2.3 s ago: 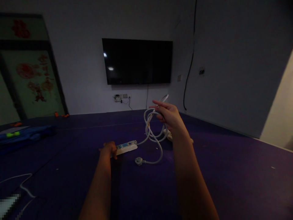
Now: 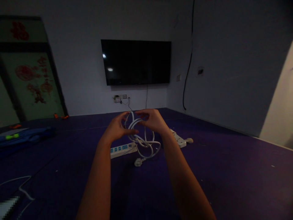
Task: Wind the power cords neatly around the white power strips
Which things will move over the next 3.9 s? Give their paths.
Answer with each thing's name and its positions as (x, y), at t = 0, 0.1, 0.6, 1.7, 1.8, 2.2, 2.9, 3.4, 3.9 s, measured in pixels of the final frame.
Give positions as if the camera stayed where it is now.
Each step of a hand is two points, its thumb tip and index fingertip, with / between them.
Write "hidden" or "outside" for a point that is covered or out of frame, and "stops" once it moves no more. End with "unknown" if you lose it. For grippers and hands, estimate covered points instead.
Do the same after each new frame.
left hand: (137, 132)/(129, 113) (137, 132)/(130, 115) (135, 125)/(122, 119) (132, 123)/(123, 122) (132, 124)/(124, 123) (129, 131)/(128, 129) (128, 131)/(133, 127) (121, 129)/(120, 124) (113, 116)/(112, 112)
right hand: (138, 123)/(134, 114) (137, 123)/(135, 114) (135, 122)/(135, 120) (131, 131)/(127, 127) (131, 130)/(127, 126) (135, 132)/(130, 128) (139, 137)/(132, 135) (142, 125)/(139, 120) (148, 135)/(144, 128)

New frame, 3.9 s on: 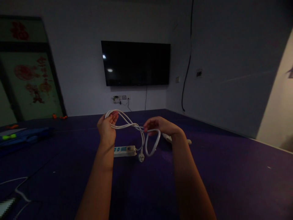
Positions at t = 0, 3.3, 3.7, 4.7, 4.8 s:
white power strip with blue sockets and cord: (123, 151) (84, 120) (103, 116) (70, 109) (84, 113)
left hand: (113, 117)/(112, 113) (88, 110)/(80, 115) (107, 108)/(102, 110) (76, 104)/(72, 110) (92, 106)/(83, 108)

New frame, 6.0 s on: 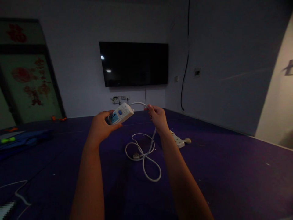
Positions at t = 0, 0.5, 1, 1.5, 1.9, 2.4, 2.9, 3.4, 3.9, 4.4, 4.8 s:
white power strip with blue sockets and cord: (115, 117) (122, 117) (105, 112) (94, 120) (110, 121) (126, 125) (128, 114) (107, 112) (104, 116) (114, 121) (122, 123)
left hand: (122, 124)/(117, 113) (129, 111)/(126, 111) unknown
right hand: (148, 104)/(143, 111) (133, 111)/(128, 114) (125, 134)/(117, 124) (119, 127)/(117, 125) (123, 121)/(122, 121) (138, 115)/(139, 116) (135, 113)/(133, 120) (125, 121)/(122, 127) (129, 128)/(130, 132) (131, 120)/(133, 121) (133, 123)/(134, 122)

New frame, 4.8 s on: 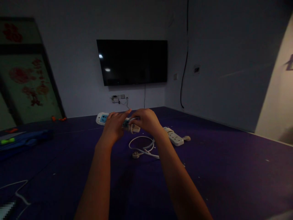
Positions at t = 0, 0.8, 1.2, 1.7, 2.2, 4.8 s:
white power strip with blue sockets and cord: (120, 122) (126, 130) (130, 133) (128, 123) (122, 114) (37, 124)
left hand: (121, 127)/(131, 110) (128, 136)/(138, 115) (130, 140)/(144, 119) (135, 133)/(135, 111) (129, 121)/(123, 105) (61, 120)/(21, 125)
right hand: (131, 121)/(132, 121) (137, 126)/(138, 124) (140, 124)/(140, 125) (135, 114)/(134, 118) (127, 116)/(129, 118) (162, 116)/(162, 116)

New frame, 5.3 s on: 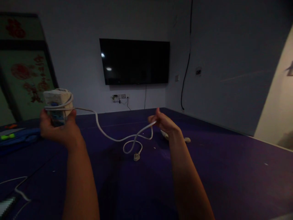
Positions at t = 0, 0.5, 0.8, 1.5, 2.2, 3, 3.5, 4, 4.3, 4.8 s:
white power strip with blue sockets and cord: (59, 110) (32, 106) (61, 104) (126, 113) (135, 117) (114, 109) (115, 116) (115, 120) (116, 122) (119, 125)
right hand: (156, 110)/(152, 126) (146, 143)/(142, 136) (144, 132)/(139, 130) (137, 115)/(136, 101) (143, 106)/(139, 108) (130, 120)/(129, 126) (133, 123)/(131, 124) (132, 124)/(129, 125) (131, 125)/(127, 126) (134, 122)/(130, 125)

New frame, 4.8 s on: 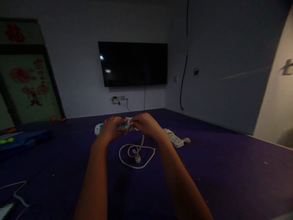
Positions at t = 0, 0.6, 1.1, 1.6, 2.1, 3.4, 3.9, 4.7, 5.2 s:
white power strip with blue sockets and cord: (118, 126) (119, 127) (109, 123) (113, 125) (130, 132) (136, 130) (138, 127) (120, 112) (110, 116)
left hand: (124, 132)/(128, 121) (128, 134)/(127, 121) (117, 126)/(112, 115) (122, 129)/(118, 116) (140, 139)/(138, 127) (145, 140)/(147, 115) (148, 138)/(148, 115) (128, 115)/(122, 107) (116, 112)/(112, 110)
right hand: (133, 124)/(129, 127) (133, 126)/(130, 124) (138, 145)/(133, 141) (142, 113)/(140, 114) (146, 110)/(145, 108) (142, 116)/(140, 117) (143, 117)/(141, 115) (128, 117)/(129, 121) (124, 123)/(126, 131)

